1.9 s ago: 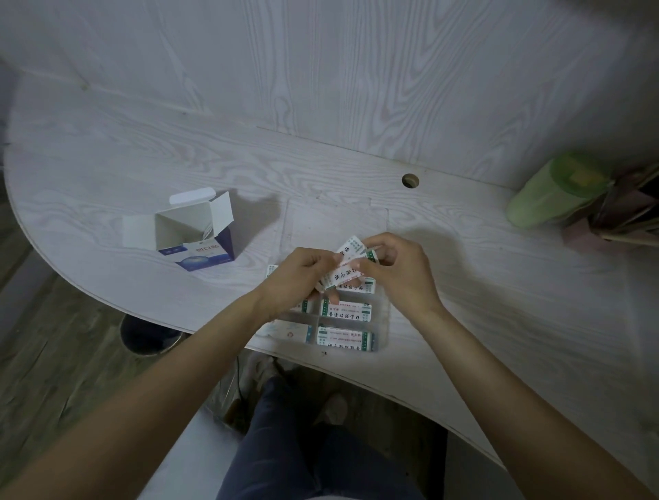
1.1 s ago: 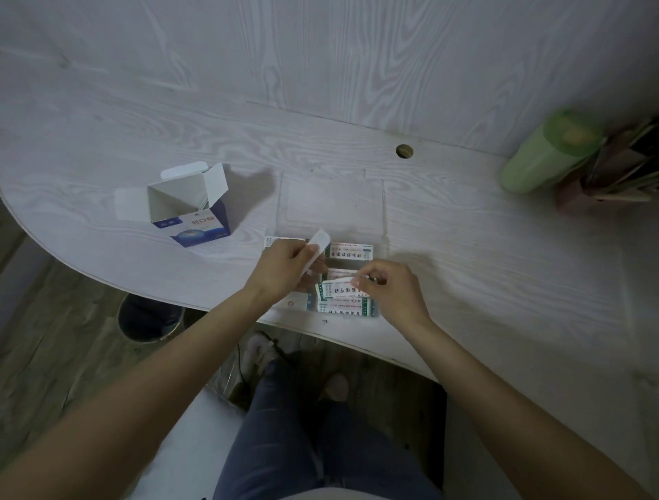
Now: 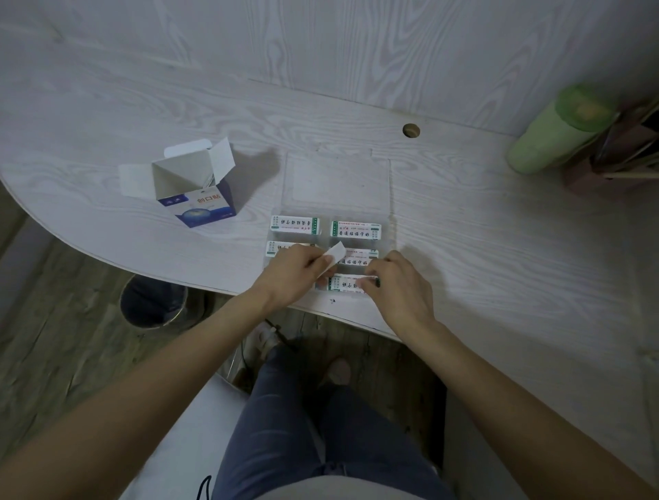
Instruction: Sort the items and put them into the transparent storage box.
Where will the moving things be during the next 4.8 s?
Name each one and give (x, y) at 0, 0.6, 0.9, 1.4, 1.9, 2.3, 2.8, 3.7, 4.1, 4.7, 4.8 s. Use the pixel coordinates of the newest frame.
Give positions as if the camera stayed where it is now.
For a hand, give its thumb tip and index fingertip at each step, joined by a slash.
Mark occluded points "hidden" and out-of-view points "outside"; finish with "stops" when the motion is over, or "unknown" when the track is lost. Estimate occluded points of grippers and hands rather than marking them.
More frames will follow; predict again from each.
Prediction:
blue and white cardboard box: (193, 188) (193, 188) (193, 188) (193, 188) (193, 188) (193, 188) (193, 188) (193, 188) (193, 188) (189, 141) (193, 136)
green and white bandage strip: (332, 257) (333, 254) (336, 253) (360, 259) (352, 282) stops
left hand: (329, 253)/(329, 275) (330, 251)/(329, 267) (332, 250)/(328, 269) (360, 263)/(364, 246) (342, 274)/(350, 266) (337, 273)/(341, 265) (346, 272)/(335, 263) (311, 225)/(302, 227) (193, 210)/(152, 141) (171, 171)/(141, 115) (170, 170)/(147, 111)
right hand: (360, 274)/(364, 267) (355, 273)/(362, 266) (353, 271)/(360, 266) (372, 262)/(371, 255) (366, 275)/(368, 274) (368, 276)/(368, 275) (364, 275)/(371, 274) (348, 229)/(349, 230) (235, 179)/(221, 142) (199, 160)/(165, 153) (197, 162)/(175, 160)

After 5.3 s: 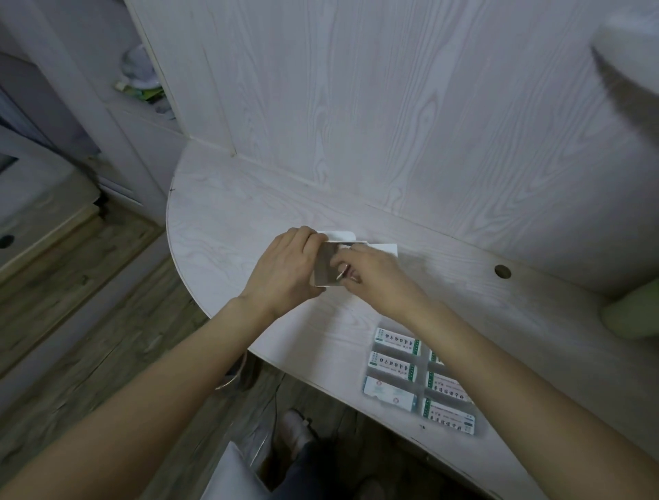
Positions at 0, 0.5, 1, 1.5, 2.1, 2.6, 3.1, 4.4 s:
blue and white cardboard box: (335, 261) (340, 286) (337, 292) (326, 296) (317, 291) stops
light blue and white bandage strip: hidden hidden hidden (348, 284) (401, 307) (401, 375) (396, 398) (396, 397)
green and white bandage strip: hidden (365, 273) (366, 285) (388, 286) (442, 307) (486, 356) (483, 368) (468, 348)
green and white bandage strip: hidden hidden hidden (365, 293) (406, 299) (451, 352) (449, 364) (403, 355)
left hand: (319, 293)/(317, 247) (331, 308)/(329, 260) (331, 308)/(331, 263) (323, 313)/(317, 254) (370, 299)/(376, 299) (379, 359)/(383, 360) (376, 377)/(380, 376) (390, 338)/(392, 341)
right hand: (344, 275)/(332, 263) (382, 292)/(370, 280) (373, 289)/(372, 277) (367, 292)/(374, 285) (416, 313)/(423, 308) (455, 356)/(465, 353) (454, 367)/(463, 363) (459, 356)/(461, 343)

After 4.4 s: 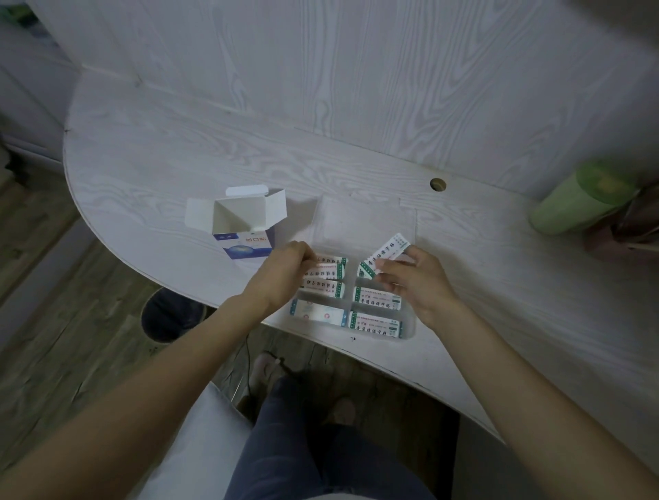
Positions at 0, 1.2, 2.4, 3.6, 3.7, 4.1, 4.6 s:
blue and white cardboard box: (243, 226) (243, 226) (243, 226) (243, 226) (243, 226) (243, 226) (256, 207)
green and white bandage strip: (384, 255) (374, 297) hidden hidden hidden hidden hidden
green and white bandage strip: (322, 271) (333, 263) (380, 295) (368, 296) stops
left hand: (309, 257)/(313, 261) (319, 250)/(322, 253) (367, 280)/(371, 281) (329, 272)/(335, 261) (311, 262)/(318, 245) (240, 241)/(223, 182) (242, 239)/(229, 185)
right hand: (375, 264)/(379, 252) (373, 289)/(365, 284) (396, 290)/(394, 290) (372, 281)/(368, 273) (359, 269)/(353, 257) (281, 213)/(268, 193) (279, 209)/(260, 201)

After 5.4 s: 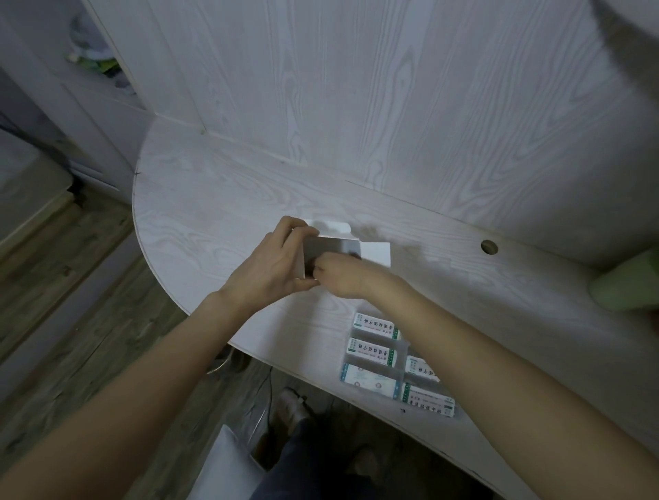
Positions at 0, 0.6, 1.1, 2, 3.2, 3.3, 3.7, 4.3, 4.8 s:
blue and white cardboard box: (333, 253) (332, 252) (328, 241) (316, 275) (324, 281) stops
green and white bandage strip: hidden hidden (314, 245) (358, 256) (438, 361) (439, 364) (436, 372) (437, 374) (430, 371)
left hand: (315, 282)/(311, 232) (318, 283)/(315, 233) (323, 277)/(317, 230) (314, 293)/(302, 253) (414, 346)/(416, 343) (417, 350)/(420, 348) (415, 349)/(418, 348) (417, 351)/(413, 345) (325, 305)/(312, 244)
right hand: (317, 269)/(320, 286) (307, 285)/(321, 293) (305, 254)/(322, 239) (367, 260)/(371, 253) (454, 355)/(451, 351) (453, 359)/(450, 355) (448, 366)/(442, 360) (453, 361)/(448, 355) (372, 292)/(359, 261)

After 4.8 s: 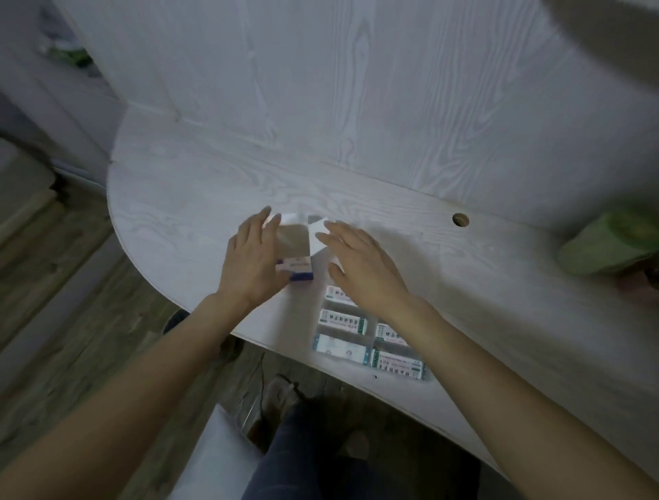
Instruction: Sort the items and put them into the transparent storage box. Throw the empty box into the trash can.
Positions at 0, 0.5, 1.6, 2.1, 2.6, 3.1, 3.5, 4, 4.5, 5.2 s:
blue and white cardboard box: (291, 248) (289, 240) (317, 215) (315, 219) (288, 248) (289, 258) stops
green and white bandage strip: hidden hidden hidden hidden (318, 243) (316, 234) (341, 264) (342, 313) (339, 319) (344, 319)
left hand: (291, 275)/(275, 216) (270, 266)/(267, 224) (291, 247)/(288, 195) (295, 252)/(289, 201) (278, 272)/(269, 228) (280, 273)/(270, 217) (315, 257)/(320, 234) (324, 307)/(326, 298) (322, 308)/(327, 297) (338, 342)/(339, 326)
right hand: (332, 257)/(319, 228) (325, 251)/(307, 237) (307, 256)/(311, 248) (308, 257)/(306, 243) (290, 246)/(288, 245) (323, 234)/(321, 237) (351, 272)/(351, 271) (355, 312)/(355, 308) (353, 315)/(349, 310) (355, 340)/(358, 337)

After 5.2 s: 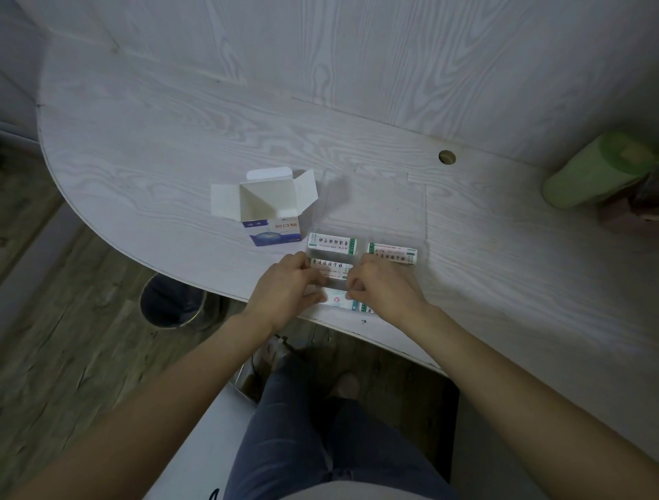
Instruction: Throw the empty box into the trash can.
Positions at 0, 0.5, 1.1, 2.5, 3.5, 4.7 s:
left hand: (327, 292)/(327, 276) (323, 283)/(322, 270) (292, 232)/(282, 179) (305, 241)/(322, 229) (332, 259)/(334, 248) (363, 202)/(354, 169)
right hand: (345, 288)/(348, 285) (341, 281)/(344, 277) (354, 234)/(350, 237) (349, 247)/(348, 230) (355, 245)/(352, 237) (419, 226)/(419, 214)

